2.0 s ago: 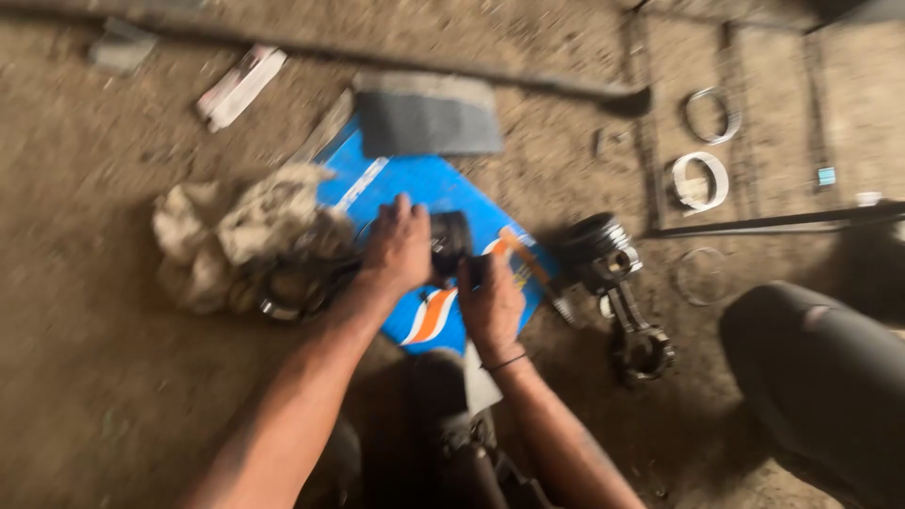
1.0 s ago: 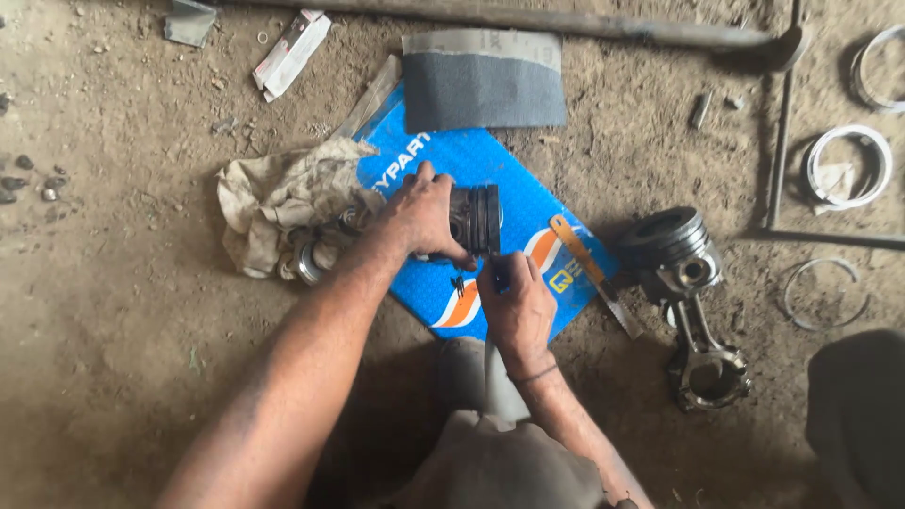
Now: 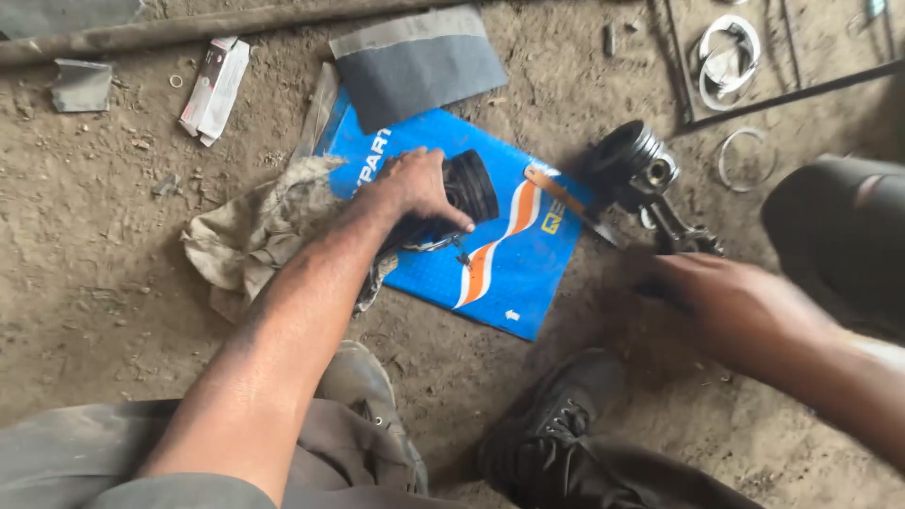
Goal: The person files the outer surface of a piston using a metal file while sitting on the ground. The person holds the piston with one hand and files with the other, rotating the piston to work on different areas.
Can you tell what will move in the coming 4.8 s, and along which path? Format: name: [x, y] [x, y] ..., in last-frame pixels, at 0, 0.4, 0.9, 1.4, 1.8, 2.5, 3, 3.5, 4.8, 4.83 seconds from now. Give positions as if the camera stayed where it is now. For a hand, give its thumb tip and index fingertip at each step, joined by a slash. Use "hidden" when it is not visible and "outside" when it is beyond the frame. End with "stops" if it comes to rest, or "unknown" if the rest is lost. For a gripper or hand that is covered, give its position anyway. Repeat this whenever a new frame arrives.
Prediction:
dark piston with connecting rod: [460, 191] [470, 172] [469, 173] [483, 216] stops
orange and steel hacksaw blade: [573, 205] [568, 180] [603, 156] [646, 155] [597, 162] [514, 224] [507, 212] [548, 252] [546, 228] [537, 233]
strip of sandpaper: [659, 288] [579, 284] stops
left hand: [467, 228]/[433, 158] [484, 202]/[459, 122] [481, 216]/[444, 148] [492, 250]/[462, 190] [501, 255]/[468, 177] [499, 247]/[469, 176] [500, 236]/[472, 179] [503, 244]/[469, 181] stops
right hand: [658, 306]/[649, 277] [570, 206]/[583, 189] [605, 180]/[630, 154] [637, 159]/[638, 167] [588, 204]/[589, 179] [516, 253]/[521, 221] [506, 238]/[514, 210] [592, 224]/[588, 206] [544, 220]/[542, 200] [536, 225]/[535, 206]

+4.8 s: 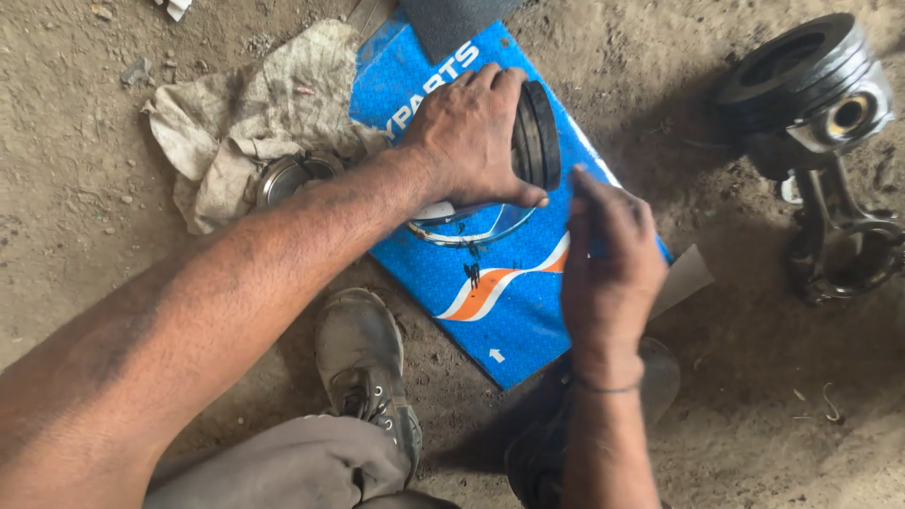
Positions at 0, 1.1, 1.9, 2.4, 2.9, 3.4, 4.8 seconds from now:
orange and steel hacksaw blade: [584, 226] [576, 221] [579, 229] [571, 227] [575, 232] [552, 218] [543, 172]
left hand: [538, 201]/[508, 79] [542, 200]/[511, 79] [548, 182]/[516, 81] [539, 179]/[511, 86] [547, 167]/[517, 84] [539, 179]/[513, 85] [530, 142]/[511, 73]
right hand: [592, 194]/[600, 164] [561, 183]/[579, 171] [547, 171]/[556, 180] [547, 164]/[552, 170] [544, 171]/[552, 168] [543, 157]/[549, 164] [540, 164]/[546, 176]

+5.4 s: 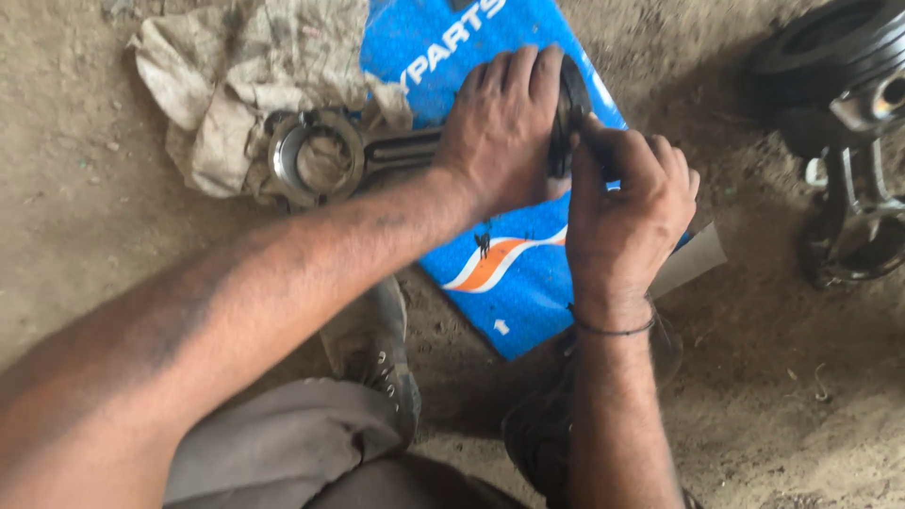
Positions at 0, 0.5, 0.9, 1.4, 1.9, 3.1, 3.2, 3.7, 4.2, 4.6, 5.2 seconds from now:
dark piston with connecting rod: [561, 120] [564, 126] [571, 108] [568, 122] [576, 99] [576, 95] [566, 110] [577, 94] [567, 142] [580, 126] [546, 183]
orange and steel hacksaw blade: [583, 177] [595, 183] [599, 162] [604, 222] [611, 175] [613, 167] [598, 205] [615, 163] [590, 216] [589, 195] [525, 350]
left hand: [566, 150]/[549, 53] [564, 161]/[557, 44] [557, 164]/[558, 49] [555, 175]/[550, 52] [550, 172]/[543, 66] [547, 164]/[545, 51] [548, 168]/[549, 49] [548, 164]/[548, 49] [548, 164]/[558, 69] [566, 135]/[570, 59] [523, 236]/[543, 123]
right hand: [579, 169]/[585, 177] [579, 161]/[586, 163] [577, 175]/[584, 181] [588, 158]/[596, 161] [586, 157]/[590, 171] [589, 157]/[597, 175] [589, 157]/[597, 175] [589, 145]/[599, 161] [585, 156]/[590, 177] [580, 155]/[593, 172] [555, 211]/[572, 214]

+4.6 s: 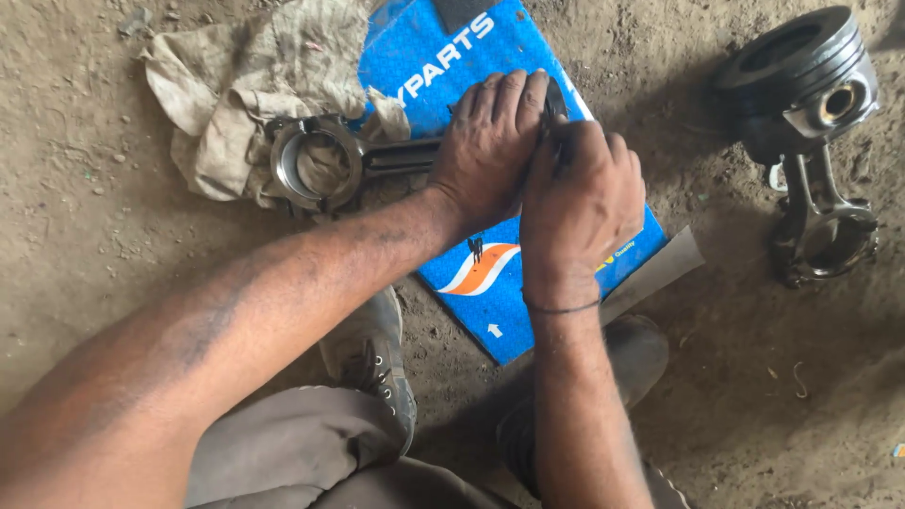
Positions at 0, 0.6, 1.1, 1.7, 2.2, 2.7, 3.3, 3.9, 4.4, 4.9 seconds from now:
dark piston with connecting rod: [544, 124] [534, 173] [531, 193] [533, 200] [531, 199] [524, 200] [511, 197] [517, 219] [506, 223] [506, 223]
orange and steel hacksaw blade: [552, 184] [512, 327] [525, 338] [545, 279] [560, 265] [623, 251] [651, 205] stops
strip of sandpaper: [631, 287] [631, 287] hidden hidden hidden hidden [618, 306] [722, 275] [831, 238] [805, 296]
left hand: [539, 137]/[537, 67] [505, 234]/[519, 128] [504, 239]/[516, 143] [504, 226]/[517, 154] [507, 233]/[516, 145] [495, 246]/[517, 149] [500, 257]/[522, 145] [535, 268]/[562, 136] [684, 197]/[655, 167] [709, 147]/[640, 188]
right hand: [549, 153]/[561, 168] [531, 207]/[546, 210] [529, 181]/[546, 187] [538, 160]/[552, 161] [548, 149]/[556, 146] [618, 135]/[627, 124] [616, 287]/[663, 306] [743, 276]/[799, 278] [863, 232]/[852, 224] [678, 241]/[750, 194]

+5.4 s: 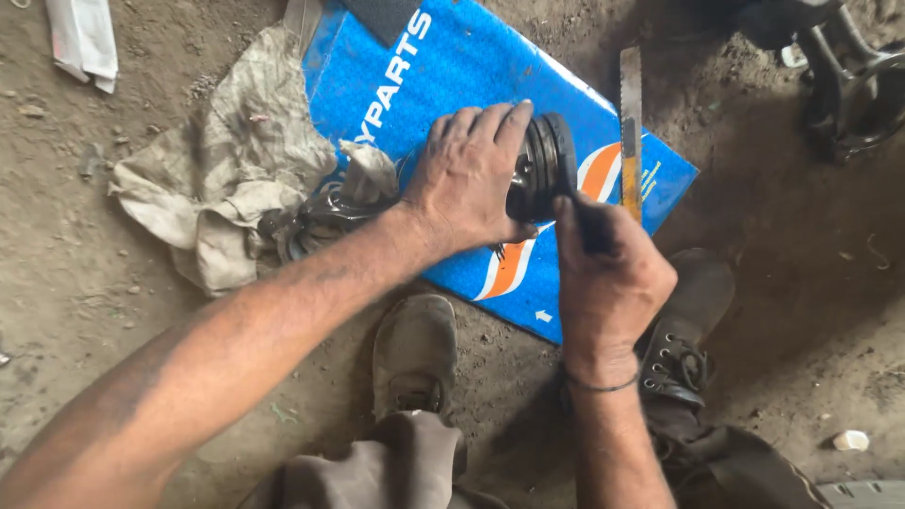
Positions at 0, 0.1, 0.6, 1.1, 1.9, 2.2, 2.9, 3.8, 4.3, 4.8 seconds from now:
dark piston with connecting rod: [532, 170] [529, 172] [540, 183] [542, 175] [545, 175] [546, 178] [542, 173] [545, 171] [538, 174] [526, 190]
orange and steel hacksaw blade: [631, 141] [631, 141] [631, 141] [631, 141] [631, 141] [631, 141] [631, 141] [631, 141] [631, 141] [612, 154]
strip of sandpaper: [577, 219] [567, 224] [561, 229] [563, 194] [562, 195] [565, 208] [557, 166] [563, 171] [558, 233] [548, 267]
left hand: [529, 231]/[520, 100] [527, 233]/[515, 101] [528, 242]/[516, 132] [528, 239]/[520, 134] [530, 238]/[520, 131] [531, 237]/[521, 131] [532, 229]/[520, 132] [534, 227]/[518, 132] [554, 205]/[559, 109] [558, 167]/[564, 124]
right hand: [563, 206]/[581, 213] [555, 205]/[571, 211] [555, 200]/[568, 197] [553, 158]/[568, 169] [559, 207]/[572, 168] [558, 201]/[567, 207] [555, 179]/[563, 184] [549, 180]/[562, 189] [553, 207]/[566, 209] [606, 188]/[643, 164]

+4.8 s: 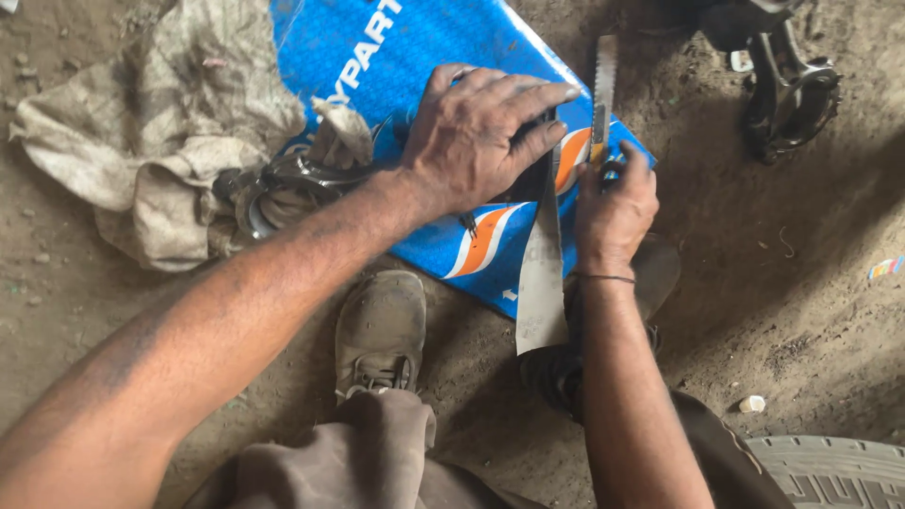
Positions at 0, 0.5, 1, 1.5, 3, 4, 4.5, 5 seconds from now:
dark piston with connecting rod: [526, 158] [523, 173] [534, 167] [535, 174] [534, 148] [532, 139] stops
orange and steel hacksaw blade: [601, 124] [552, 222] [563, 224] [567, 207] [564, 199] [558, 191] [566, 199] [561, 191]
strip of sandpaper: [543, 240] [538, 244] [554, 230] [556, 216] [563, 194] [557, 188] [560, 195] [556, 189]
left hand: [564, 136]/[572, 89] [556, 126]/[565, 93] [558, 123]/[567, 93] [565, 124]/[558, 91] [497, 192]/[526, 73] [488, 181]/[520, 71] [494, 195]/[524, 76] [495, 194]/[519, 78]
right hand: [589, 159]/[628, 137] [559, 265]/[582, 230] [552, 264]/[569, 237] [553, 217]/[579, 177] [566, 175]/[568, 179] [548, 195]/[554, 187] [556, 207]/[563, 199] [549, 199]/[558, 184]

